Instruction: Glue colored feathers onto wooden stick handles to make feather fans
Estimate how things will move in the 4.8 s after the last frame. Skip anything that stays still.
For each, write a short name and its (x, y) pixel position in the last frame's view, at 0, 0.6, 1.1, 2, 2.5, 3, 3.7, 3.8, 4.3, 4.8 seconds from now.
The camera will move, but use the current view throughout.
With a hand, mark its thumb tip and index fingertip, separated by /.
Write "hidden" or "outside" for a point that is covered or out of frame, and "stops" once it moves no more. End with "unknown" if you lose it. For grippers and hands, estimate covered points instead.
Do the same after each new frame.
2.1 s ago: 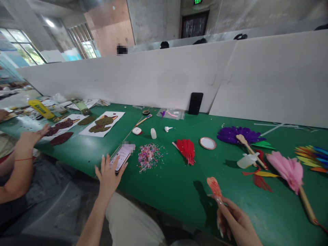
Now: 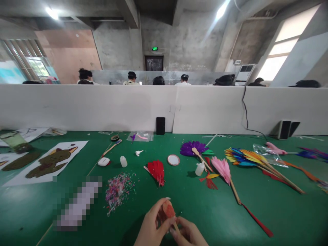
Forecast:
wooden fan handle with orange-stained head and red tassel: (173, 220) (181, 226) outside outside outside outside outside outside outside outside
left hand: (172, 216)/(168, 200) (176, 219)/(175, 201) (202, 232)/(197, 213) outside outside outside outside outside (139, 194)/(134, 201) (175, 211)/(171, 205)
right hand: (169, 228)/(167, 231) (178, 231)/(174, 237) outside outside outside outside outside outside outside outside

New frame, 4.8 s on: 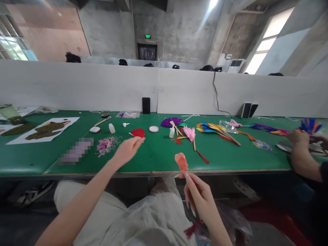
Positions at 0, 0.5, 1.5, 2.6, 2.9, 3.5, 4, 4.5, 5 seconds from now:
wooden fan handle with orange-stained head and red tassel: (186, 174) (182, 179) (173, 184) (173, 184) (174, 184) (173, 183) (173, 185) (172, 183) (166, 178)
left hand: (141, 141)/(141, 143) (180, 161)/(180, 166) (170, 163)/(171, 172) (168, 160)/(171, 172) (172, 167)/(174, 169) (169, 163)/(170, 174) (171, 167)/(172, 173) (167, 164)/(173, 170) (160, 163)/(169, 164)
right hand: (186, 176)/(177, 178) (181, 181)/(175, 183) (172, 188)/(167, 193) (174, 187)/(169, 194) (174, 187)/(173, 198) (173, 186)/(168, 194) (173, 187)/(168, 196) (172, 187)/(168, 195) (167, 181)/(163, 186)

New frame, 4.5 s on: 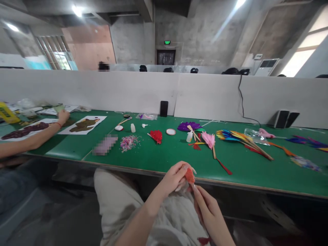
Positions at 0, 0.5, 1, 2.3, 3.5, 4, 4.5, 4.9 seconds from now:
wooden fan handle with orange-stained head and red tassel: (193, 185) (188, 179) (176, 170) (167, 149) stops
left hand: (189, 166)/(194, 172) (182, 164)/(191, 166) (173, 156)/(178, 159) (168, 140)/(168, 142) (167, 142)/(168, 142) (165, 140)/(167, 144) (167, 142)/(167, 144) (164, 139)/(167, 145)
right hand: (193, 189)/(188, 196) (188, 182)/(182, 187) (176, 173)/(171, 176) (167, 148)/(163, 156) (166, 149)/(165, 157) (165, 150)/(164, 158) stops

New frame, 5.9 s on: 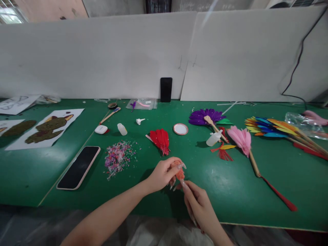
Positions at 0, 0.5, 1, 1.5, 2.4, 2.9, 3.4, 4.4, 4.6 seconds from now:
wooden fan handle with orange-stained head and red tassel: (182, 183) (183, 184) (183, 183) (183, 184) (183, 186) (183, 185) (182, 185) (189, 163) (189, 160)
left hand: (182, 165)/(184, 167) (180, 163)/(184, 167) (185, 168)/(185, 167) (182, 165)/(185, 168) (82, 178)/(68, 168) (87, 175)/(70, 165) (86, 176)/(74, 166) (178, 145)/(179, 143) (174, 144)/(181, 143)
right hand: (182, 182)/(176, 189) (182, 183)/(176, 189) (183, 182)/(176, 189) (183, 185)/(177, 191) (181, 186)/(176, 189) (181, 186)/(175, 188) (181, 187)/(176, 189) (184, 149)/(180, 158) (184, 148)/(181, 158)

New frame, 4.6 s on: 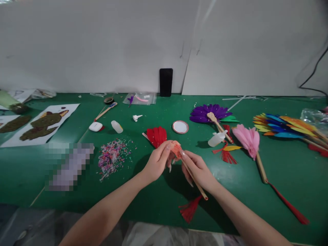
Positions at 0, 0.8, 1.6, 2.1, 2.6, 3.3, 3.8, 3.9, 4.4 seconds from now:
left hand: (171, 146)/(178, 145) (178, 155)/(186, 141) (175, 156)/(185, 142) (175, 154)/(185, 143) (172, 154)/(184, 141) (173, 153)/(183, 141) (174, 154)/(182, 141) (175, 154)/(183, 141) (176, 156)/(184, 142)
right hand: (181, 152)/(177, 162) (181, 156)/(176, 159) (182, 157)/(180, 161) (182, 157)/(178, 161) (181, 159)/(177, 161) (180, 157)/(179, 163) stops

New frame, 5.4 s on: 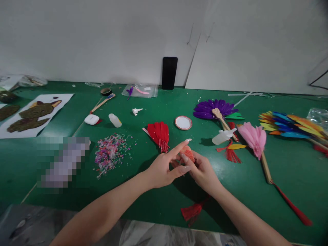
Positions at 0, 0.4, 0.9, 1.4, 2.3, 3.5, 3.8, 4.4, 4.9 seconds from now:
wooden fan handle with orange-stained head and red tassel: (190, 161) (189, 159) (189, 159) (190, 159) (189, 159) (189, 159) (190, 159) (191, 159) (195, 172)
right hand: (182, 155)/(181, 163) (183, 155)/(185, 165) (185, 155)/(182, 163) (183, 155)/(186, 166) (184, 155)/(185, 167) (184, 155)/(187, 167) (184, 154)/(189, 169) (183, 156)/(190, 171) (186, 155)/(184, 171)

